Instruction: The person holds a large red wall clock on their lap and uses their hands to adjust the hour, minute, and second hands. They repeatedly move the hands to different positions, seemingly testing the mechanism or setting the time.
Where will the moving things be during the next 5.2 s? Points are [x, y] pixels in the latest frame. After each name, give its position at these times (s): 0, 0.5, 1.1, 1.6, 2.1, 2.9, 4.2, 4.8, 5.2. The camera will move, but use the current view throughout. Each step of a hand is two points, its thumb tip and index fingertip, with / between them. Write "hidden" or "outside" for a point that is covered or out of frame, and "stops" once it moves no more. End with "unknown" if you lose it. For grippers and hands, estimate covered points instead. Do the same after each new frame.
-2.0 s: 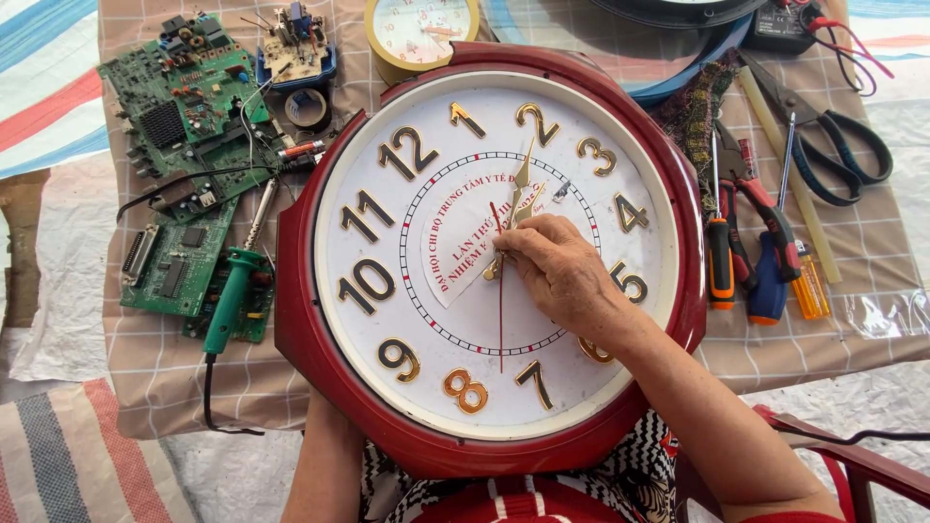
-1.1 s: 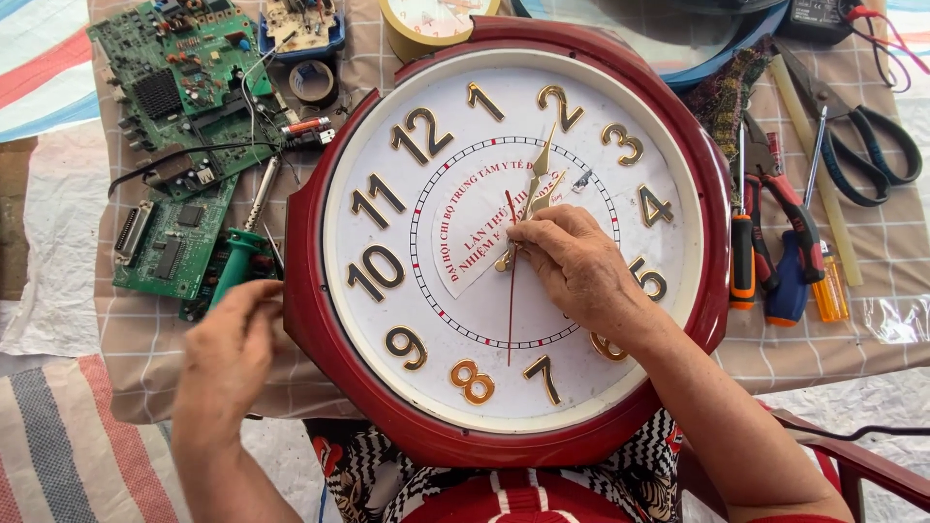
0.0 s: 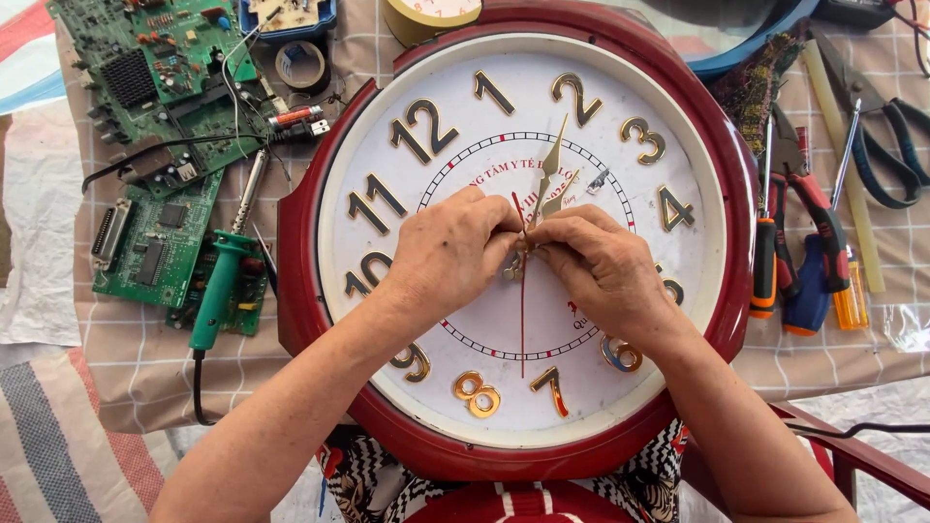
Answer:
left hand: [512, 239]/[510, 233] [514, 240]/[508, 238] [512, 236]/[508, 237] [512, 241]/[510, 234] [498, 261]/[518, 252] [502, 265]/[515, 255] [495, 269]/[514, 259] stops
right hand: [541, 245]/[529, 234] [535, 242]/[527, 237] [538, 244]/[526, 240] [540, 246]/[528, 237] [542, 245]/[532, 236] [541, 244]/[529, 237] [547, 250]/[533, 243] [552, 253]/[534, 248] [555, 256]/[535, 256]

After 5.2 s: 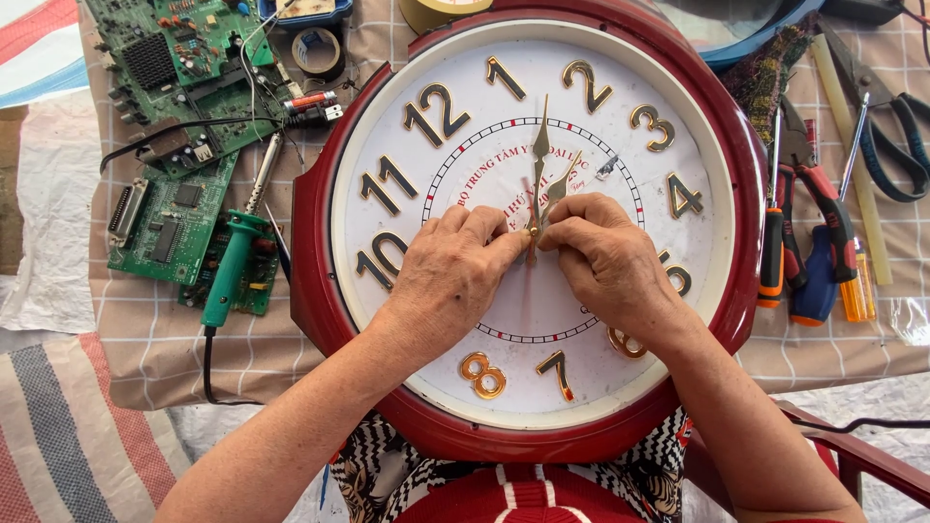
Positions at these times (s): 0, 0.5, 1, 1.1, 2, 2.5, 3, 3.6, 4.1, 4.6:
left hand: [501, 248]/[524, 237] [500, 249]/[524, 235] [503, 252]/[520, 239] [515, 253]/[518, 239] [510, 301]/[510, 273] [512, 229]/[512, 221] [517, 218]/[508, 221] [520, 216]/[510, 223] [516, 215]/[508, 223] [522, 312]/[490, 304]
right hand: [562, 237]/[542, 236] [546, 233]/[531, 222] [545, 232]/[533, 222] [545, 229]/[533, 214] [544, 230]/[533, 209] [546, 236]/[539, 206] [545, 231]/[535, 216] [543, 236]/[538, 227] stops

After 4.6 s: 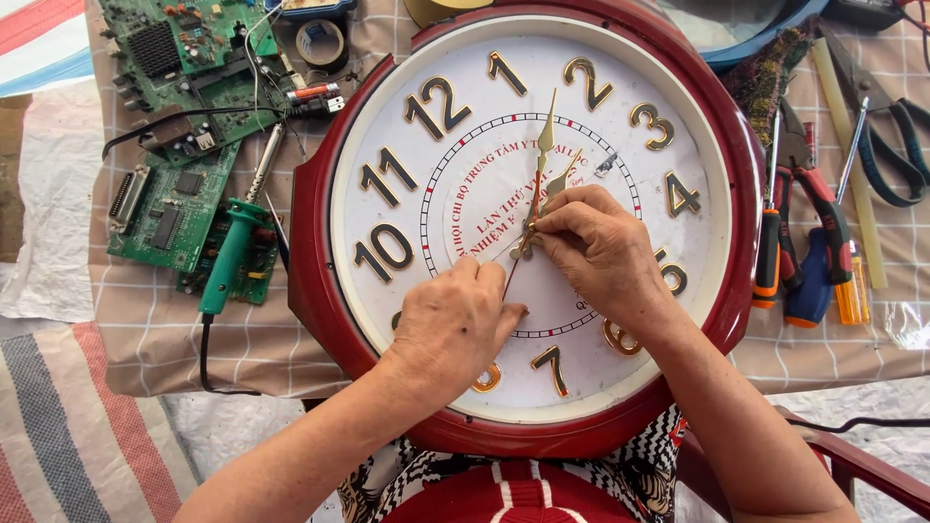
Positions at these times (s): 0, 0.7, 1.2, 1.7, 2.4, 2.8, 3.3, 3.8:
left hand: [518, 309]/[486, 301] [511, 347]/[474, 333] [506, 346]/[485, 348] [437, 307]/[426, 311] [529, 202]/[527, 201] [533, 205]/[527, 200] stops

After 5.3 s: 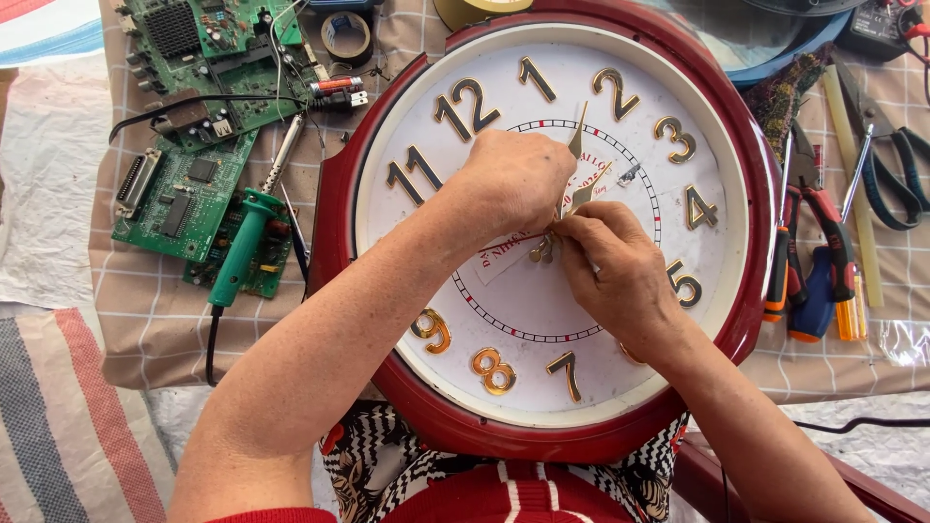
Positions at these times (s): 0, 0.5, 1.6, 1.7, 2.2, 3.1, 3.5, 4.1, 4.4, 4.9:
thin red second hand: [519, 240] [517, 231] hidden hidden [514, 203] [538, 189] [565, 188] [575, 195] stops
long gold minute hand: [575, 148] [580, 149] [585, 160] [584, 157] [582, 163] [581, 162] [588, 167] [597, 168] [606, 174] [610, 175]
short gold hour hand: [583, 195] [585, 194] [593, 195] [594, 193] [607, 189] [606, 186] [617, 189] [617, 192] [618, 202] [617, 203]
left hand: [551, 214]/[547, 193] [551, 202]/[553, 193] [550, 200]/[552, 190] [550, 194]/[550, 193] [536, 278]/[544, 248] [536, 285]/[542, 251] [529, 275]/[538, 251] [525, 274]/[532, 262] stops

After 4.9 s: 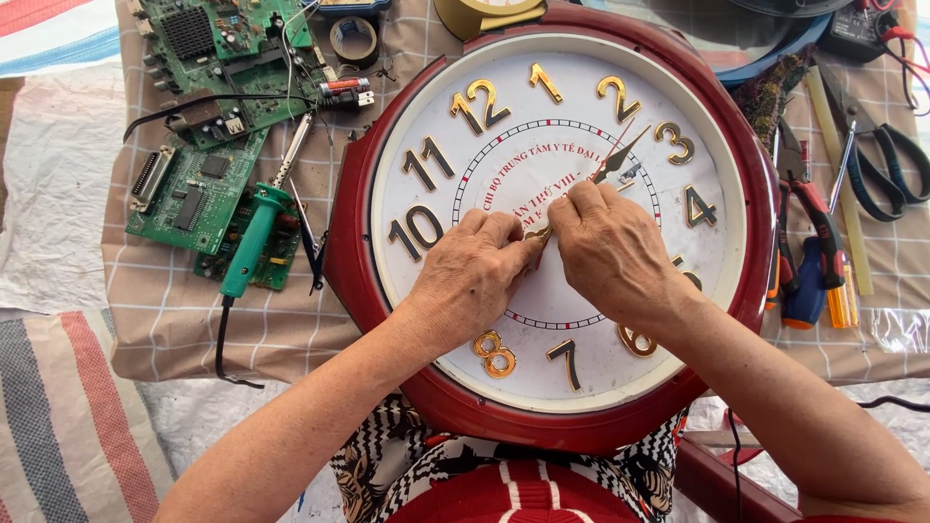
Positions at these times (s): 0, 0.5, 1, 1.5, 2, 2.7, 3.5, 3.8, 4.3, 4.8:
thin red second hand: [583, 187] [581, 189] [608, 191] [612, 190] [633, 200] [553, 217] [569, 253] [549, 241] [532, 243] [535, 241]
long gold minute hand: [612, 164] [609, 163] [621, 164] [621, 162] [621, 162] [631, 167] stops
left hand: [527, 260]/[534, 248] [528, 260]/[534, 246] [534, 268]/[540, 254] [529, 258]/[533, 239] [527, 244]/[525, 236] [530, 238]/[535, 230] [522, 245]/[543, 236] [524, 244]/[543, 237] [533, 255]/[540, 236] [527, 255]/[539, 229]

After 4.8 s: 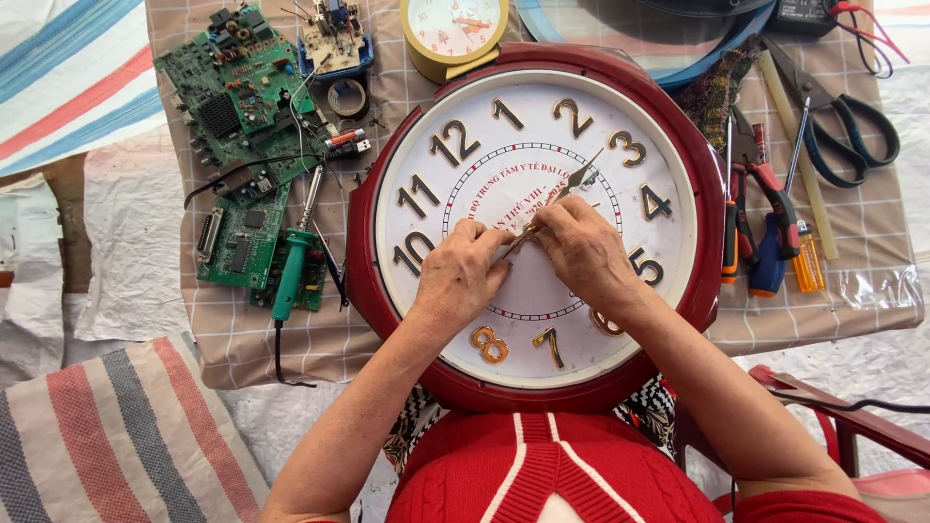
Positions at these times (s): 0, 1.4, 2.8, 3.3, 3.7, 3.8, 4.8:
thin red second hand: [507, 250] [516, 241] [500, 193] [500, 198] [491, 226] [511, 244] [537, 267]
short gold hour hand: hidden [589, 206] [591, 206] [592, 206] [567, 216] stops
left hand: [502, 263]/[508, 241] [495, 270]/[497, 252] [488, 219]/[485, 215] [495, 206]/[490, 203] [489, 231]/[489, 231] [511, 250]/[513, 248] [529, 276]/[537, 270]
right hand: [538, 234]/[533, 225] [543, 239]/[542, 217] [540, 236]/[540, 229] [541, 237]/[540, 229] [550, 244]/[548, 238] [542, 259]/[539, 253] [536, 264]/[537, 267]

